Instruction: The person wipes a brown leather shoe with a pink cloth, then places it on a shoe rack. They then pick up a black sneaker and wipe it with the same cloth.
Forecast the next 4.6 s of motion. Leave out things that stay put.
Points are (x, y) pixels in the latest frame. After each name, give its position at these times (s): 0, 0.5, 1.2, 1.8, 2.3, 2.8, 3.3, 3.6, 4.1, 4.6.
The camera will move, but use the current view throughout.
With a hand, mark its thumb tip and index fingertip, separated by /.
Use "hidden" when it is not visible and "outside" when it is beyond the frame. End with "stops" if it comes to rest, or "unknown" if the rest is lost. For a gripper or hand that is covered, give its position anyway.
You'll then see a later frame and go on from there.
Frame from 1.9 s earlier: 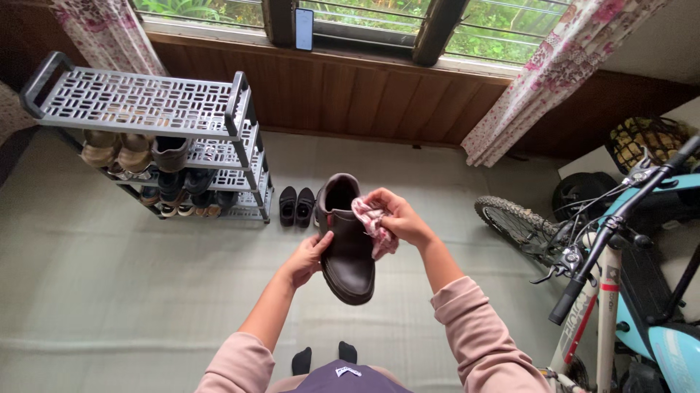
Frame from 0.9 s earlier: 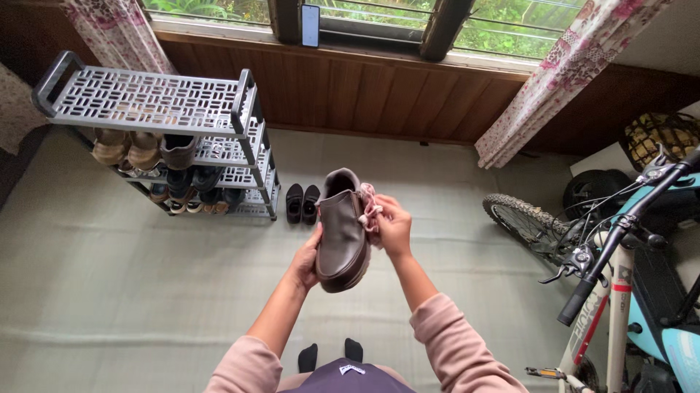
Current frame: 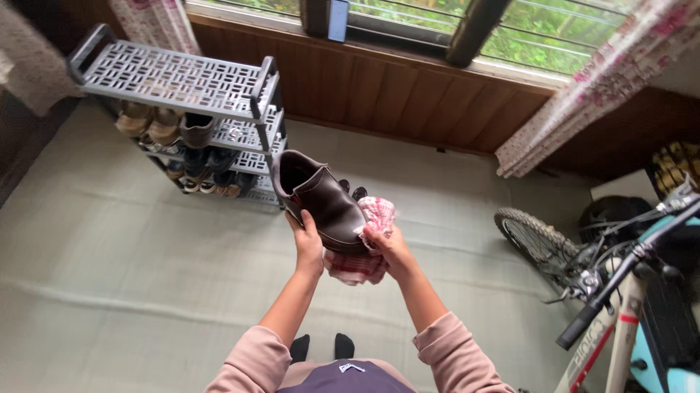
brown leather shoe: (323, 205) (334, 215) (325, 222) (313, 194) (314, 199) (315, 192) (315, 188) (320, 182) (299, 175) (299, 175)
pink checked cloth: (367, 240) (388, 224) (362, 184) (337, 191) (336, 206) (336, 214) (336, 204) (341, 200) (337, 215) (348, 242)
left hand: (304, 210)/(291, 200) (274, 202)/(271, 192) (287, 252)/(292, 236) (293, 235)/(286, 223) (301, 234)/(297, 223) (303, 216)/(301, 207) (306, 198)/(303, 193) (314, 190)/(303, 188) (319, 229)/(308, 222) (331, 262)/(319, 252)
right hand: (367, 229)/(365, 219) (391, 215)/(386, 208) (363, 202)/(367, 179) (349, 208)/(339, 188) (345, 222)/(335, 206) (343, 227)/(336, 210) (341, 217)/(335, 199) (346, 213)/(339, 192) (345, 229)/(336, 211) (354, 254)/(347, 235)

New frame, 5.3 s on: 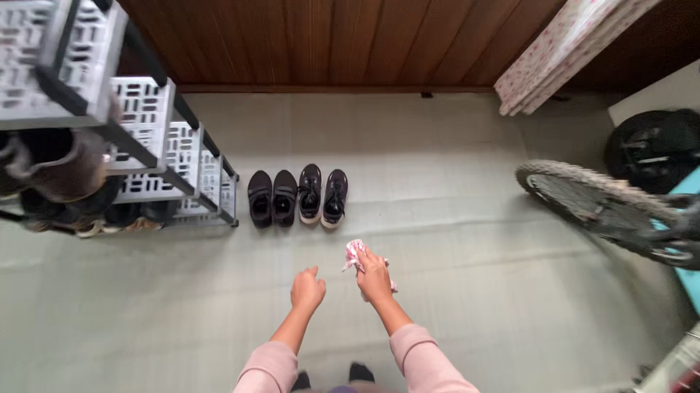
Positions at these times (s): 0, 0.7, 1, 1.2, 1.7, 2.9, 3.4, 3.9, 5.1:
pink checked cloth: (355, 254) (355, 256) (356, 254) (355, 255) (362, 257) (383, 216) (366, 225) (370, 227) (397, 237)
black lace-up sneaker with white sole: (335, 198) (335, 198) (327, 211) (344, 223) (366, 224) (436, 253) (420, 238) (441, 240) (447, 214)
left hand: (321, 279)/(315, 266) (328, 266)/(328, 240) (321, 266)/(322, 258) (327, 277)/(326, 271) (327, 277)/(329, 276) (357, 262)/(354, 254) (356, 255)/(353, 248) (356, 262)/(353, 255) (359, 277)/(366, 267)
right hand: (360, 268)/(356, 249) (359, 270)/(356, 250) (362, 269)/(357, 249) (361, 268)/(356, 248) (368, 265)/(364, 248) (389, 244)/(381, 225) (383, 244)/(372, 229) (384, 246)/(375, 234) (373, 258)/(401, 240)

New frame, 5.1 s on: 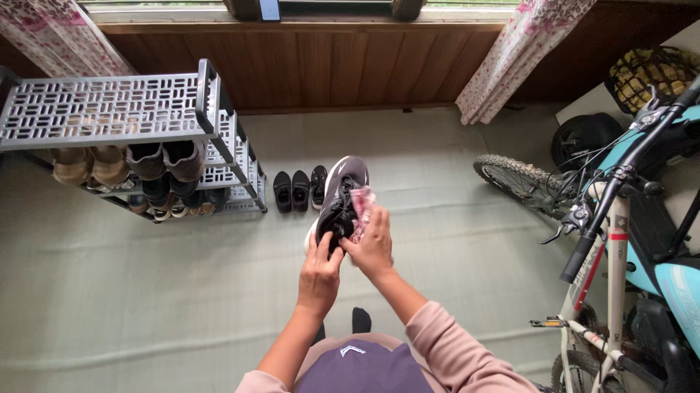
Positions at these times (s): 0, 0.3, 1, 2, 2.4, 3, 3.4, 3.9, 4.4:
pink checked cloth: (362, 207) (352, 202) (349, 202) (347, 223) (350, 212) (358, 204) (383, 185) (387, 216) (385, 209)
black lace-up sneaker with white sole: (340, 204) (348, 218) (338, 236) (334, 197) (343, 204) (344, 215) (350, 223) (345, 219) (335, 232)
left hand: (334, 258)/(339, 246) (344, 264)/(342, 257) (332, 253)/(331, 244) (329, 240)/(331, 230) (332, 246)/(324, 242) (331, 250)/(319, 250) (329, 263)/(317, 260) (322, 234)/(308, 229) (318, 238)/(316, 236)
right hand: (344, 234)/(367, 210) (355, 215)/(362, 209) (356, 221)/(345, 206) (352, 239)/(336, 225) (355, 228)/(346, 217) (364, 221)/(355, 210) (388, 190)/(387, 182) (382, 204)/(381, 199) (372, 214)/(388, 207)

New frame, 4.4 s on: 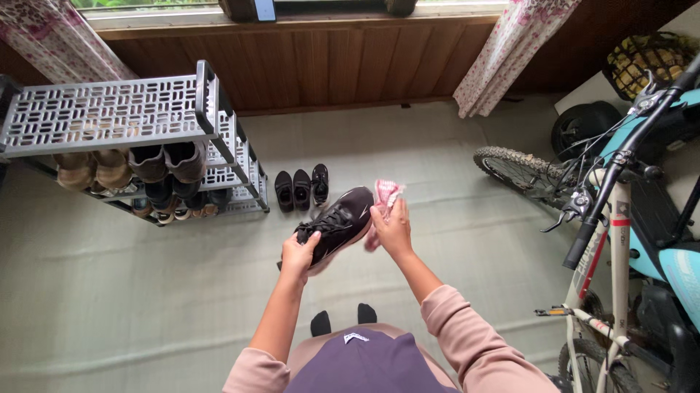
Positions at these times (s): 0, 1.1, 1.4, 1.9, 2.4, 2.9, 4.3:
pink checked cloth: (384, 203) (358, 201) (359, 195) (368, 146) (377, 122) (354, 150) (346, 153)
black lace-up sneaker with white sole: (336, 227) (322, 230) (321, 219) (321, 172) (319, 157) (303, 178) (314, 186)
left hand: (318, 233)/(317, 231) (317, 232)/(316, 227) (320, 221)/(318, 217) (322, 172)/(319, 165) (323, 166)/(316, 165) (321, 188)/(317, 182) (311, 190)/(306, 179)
right hand: (372, 208)/(387, 200) (365, 224)/(355, 211) (366, 212)/(354, 202) (377, 162)/(366, 153) (379, 149)/(366, 132) (363, 165)/(345, 152) (347, 175)/(333, 169)

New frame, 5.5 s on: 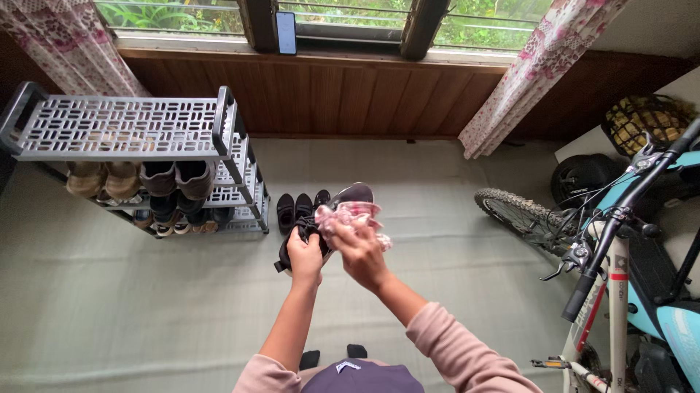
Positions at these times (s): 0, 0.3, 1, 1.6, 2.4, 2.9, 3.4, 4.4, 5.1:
pink checked cloth: (350, 219) (353, 213) (357, 209) (374, 206) (360, 208) (348, 214) (355, 207) (353, 227) (359, 216)
black lace-up sneaker with white sole: (326, 224) (323, 226) (321, 230) (321, 234) (322, 235) (333, 213) (338, 220) (342, 222) (341, 201)
left hand: (318, 232)/(314, 224) (316, 233)/(312, 224) (316, 234)/(314, 225) (317, 238)/(314, 233) (320, 235)/(318, 230) (318, 216)/(316, 210) (316, 222)/(317, 217) (318, 224)/(320, 218) (312, 210)/(312, 204)
right hand: (351, 235)/(340, 227) (364, 222)/(353, 210) (360, 225)/(344, 216) (376, 227)/(368, 213) (362, 231)/(351, 217) (354, 231)/(348, 204) (365, 225)/(352, 210) (362, 240)/(348, 231) (356, 224)/(345, 217)

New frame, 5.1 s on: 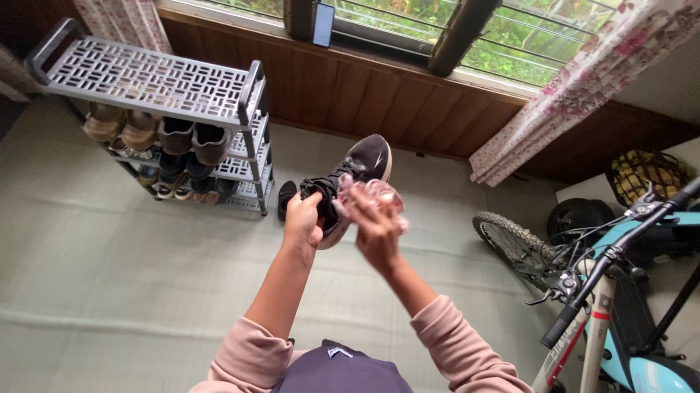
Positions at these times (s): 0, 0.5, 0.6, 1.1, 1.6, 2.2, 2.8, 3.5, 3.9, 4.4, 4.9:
pink checked cloth: (367, 199) (368, 197) (363, 214) (374, 211) (381, 206) (366, 215) (364, 213) (345, 219) (353, 216) (359, 188) (348, 197)
black lace-up sneaker with white sole: (350, 187) (339, 207) (341, 211) (341, 220) (328, 220) (326, 226) (326, 226) (325, 224) (330, 214) (329, 218) (318, 213)
left hand: (321, 191)/(322, 184) (321, 209)/(321, 200) (322, 212)/(323, 203) (323, 224)/(322, 214) (334, 242)/(333, 225) (336, 255)/(339, 244) (336, 256)/(343, 241) (338, 254)/(349, 247) (332, 234)/(340, 229) (311, 199)/(313, 198) (301, 197)/(309, 192)
right hand: (364, 206)/(354, 197) (371, 218)/(361, 203) (366, 232)/(354, 221) (384, 227)/(376, 213) (389, 228)/(378, 208) (376, 231)/(365, 213) (374, 228)/(361, 210) (364, 233)/(347, 222) (365, 222)/(356, 207) (360, 206)/(355, 188) (352, 217)/(343, 204)

